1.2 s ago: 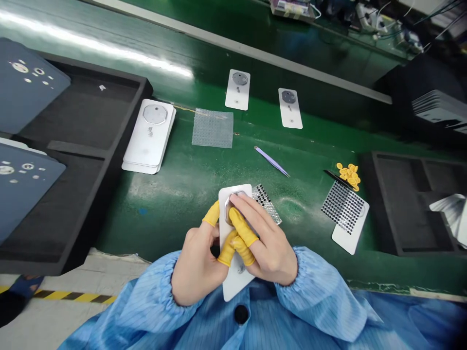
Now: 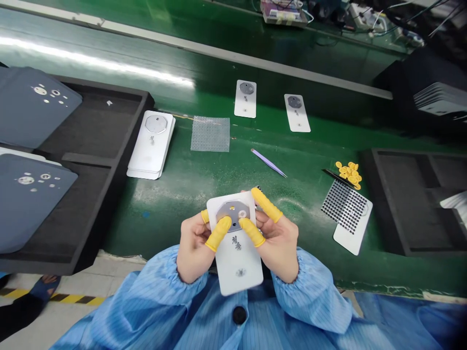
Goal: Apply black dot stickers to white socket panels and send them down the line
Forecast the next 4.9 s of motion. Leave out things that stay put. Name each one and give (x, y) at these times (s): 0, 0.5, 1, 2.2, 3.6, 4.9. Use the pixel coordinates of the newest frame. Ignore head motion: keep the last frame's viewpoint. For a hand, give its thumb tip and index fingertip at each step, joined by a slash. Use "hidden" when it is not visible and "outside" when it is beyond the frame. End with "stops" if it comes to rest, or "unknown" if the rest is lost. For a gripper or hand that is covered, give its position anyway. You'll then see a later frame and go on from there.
white panel with round module: (236, 242) (230, 232) (238, 234) (371, 240) (348, 225) (348, 225)
white panel with round module: (151, 143) (151, 143) (151, 143) (151, 143) hidden (187, 209)
partly used clear sheet of black dots: (257, 195) (257, 195) (257, 195) (257, 195) (239, 208) (232, 221)
full sheet of black dot stickers: (344, 205) (344, 205) (344, 205) (321, 193) (297, 181) (297, 181)
left hand: (235, 224)/(235, 217) (226, 218)/(226, 209) (238, 225)/(234, 214) (299, 218)/(303, 201) unknown
right hand: (241, 222)/(252, 189) (241, 225)/(253, 200) (239, 219)/(254, 183) (363, 222)/(373, 213) (243, 223)/(236, 212) (244, 219)/(234, 215)

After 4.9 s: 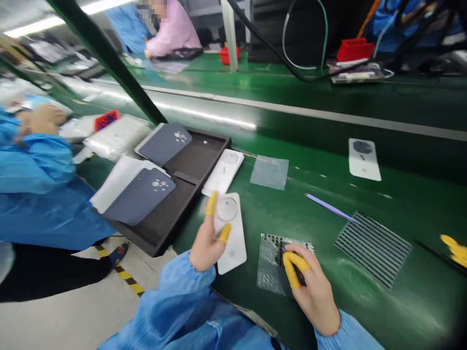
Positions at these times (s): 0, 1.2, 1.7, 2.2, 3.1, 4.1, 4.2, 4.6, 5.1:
white panel with round module: (229, 231) (285, 289) (284, 291) (283, 268) (257, 272) (271, 293) (266, 280) (237, 238) (281, 273)
partly used clear sheet of black dots: (283, 264) hidden hidden (321, 275) (297, 258) (290, 253) (289, 257) (284, 246) (296, 242)
left hand: (240, 228)/(228, 201) (306, 285)/(297, 239) (309, 271)/(301, 250) (304, 253)/(297, 242) (268, 259)/(273, 253) (285, 275)/(295, 272) (277, 271)/(282, 260) (244, 235)/(220, 198) (277, 273)/(285, 255)
right hand: (293, 267)/(284, 258) (305, 288)/(305, 262) (320, 263)/(333, 246) (315, 254)/(326, 240) (305, 280)/(304, 262) (293, 266)/(288, 261) (295, 260)/(290, 257) (298, 264)/(288, 248) (285, 277)/(280, 260)

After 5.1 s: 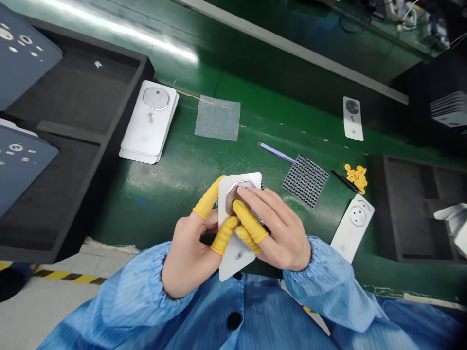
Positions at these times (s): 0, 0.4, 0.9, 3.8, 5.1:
white panel with round module: (238, 226) (238, 228) (244, 233) (354, 238) (354, 238)
white panel with round module: (149, 120) (149, 120) (149, 120) hidden (221, 218)
partly used clear sheet of black dots: (252, 195) (261, 189) hidden (239, 201) (238, 218)
left hand: (233, 230)/(240, 212) (228, 235)/(235, 232) (241, 226)/(244, 197) unknown
right hand: (242, 232)/(236, 217) (246, 235)/(237, 214) (255, 226)/(249, 204) (243, 225)/(240, 208) (241, 213)/(237, 210)

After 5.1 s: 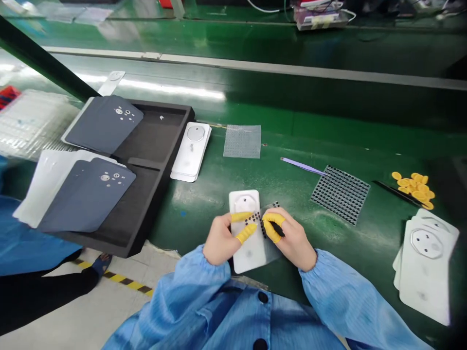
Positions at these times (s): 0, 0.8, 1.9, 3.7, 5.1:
white panel with round module: (247, 231) (256, 246) (232, 241) hidden (272, 239)
partly used clear sheet of black dots: (264, 231) (278, 213) (266, 228) (264, 231) hidden
left hand: (255, 226)/(251, 218) (257, 252)/(241, 208) (239, 234)/(237, 224) unknown
right hand: (266, 226)/(262, 223) (266, 256)/(259, 236) (263, 243)/(255, 229) (255, 227)/(249, 220) (295, 229)/(312, 197)

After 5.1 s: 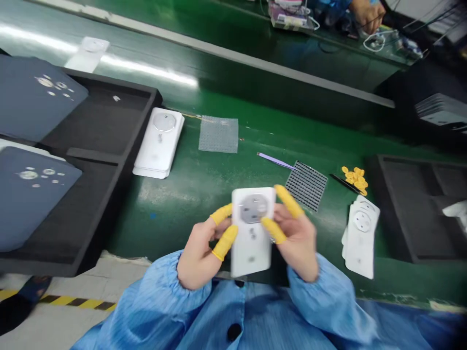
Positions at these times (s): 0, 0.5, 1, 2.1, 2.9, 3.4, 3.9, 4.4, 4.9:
white panel with round module: (252, 231) (363, 241) stops
white panel with round module: (159, 141) (167, 139) (153, 166) (228, 229) (200, 232) (217, 235) (222, 232) (225, 237) (233, 233)
partly used clear sheet of black dots: hidden (247, 225) (242, 216) (256, 211) (252, 208) stops
left hand: (232, 227)/(235, 204) (177, 148)/(168, 136) (170, 173)/(136, 133) (236, 230)/(235, 220) (209, 235)/(176, 197) (231, 247)/(205, 202) (226, 245)/(227, 228) (235, 240)/(206, 199) (239, 240)/(229, 209)
right hand: (275, 221)/(290, 191) (371, 229)/(388, 214) (255, 235)/(243, 226) (237, 227)/(229, 222) (234, 223)/(227, 219) (230, 244)/(226, 226) (234, 246)/(221, 230) (241, 239)/(232, 214) (245, 220)/(253, 181)

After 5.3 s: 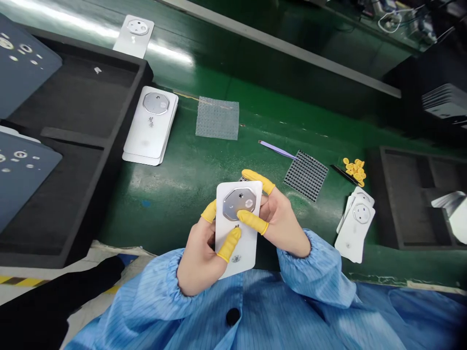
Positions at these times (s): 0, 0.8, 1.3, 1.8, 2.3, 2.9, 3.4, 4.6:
white panel with round module: (237, 228) (232, 224) (231, 224) (229, 220) (227, 214) (228, 216) hidden (198, 186)
purple tweezers: (277, 150) (277, 150) (277, 150) (277, 150) (277, 150) (277, 150) (274, 148) (218, 182)
left hand: (243, 236)/(234, 202) (240, 211)/(228, 192) (238, 212)/(230, 193) (241, 214)/(231, 194) (241, 207)/(231, 189) (233, 215)/(230, 214) unknown
right hand: (240, 213)/(246, 170) (244, 201)/(246, 169) (240, 210)/(239, 176) (241, 205)/(241, 173) (238, 198)/(239, 172) (238, 204)/(236, 179) (279, 150)/(278, 145) (223, 192)/(211, 190)

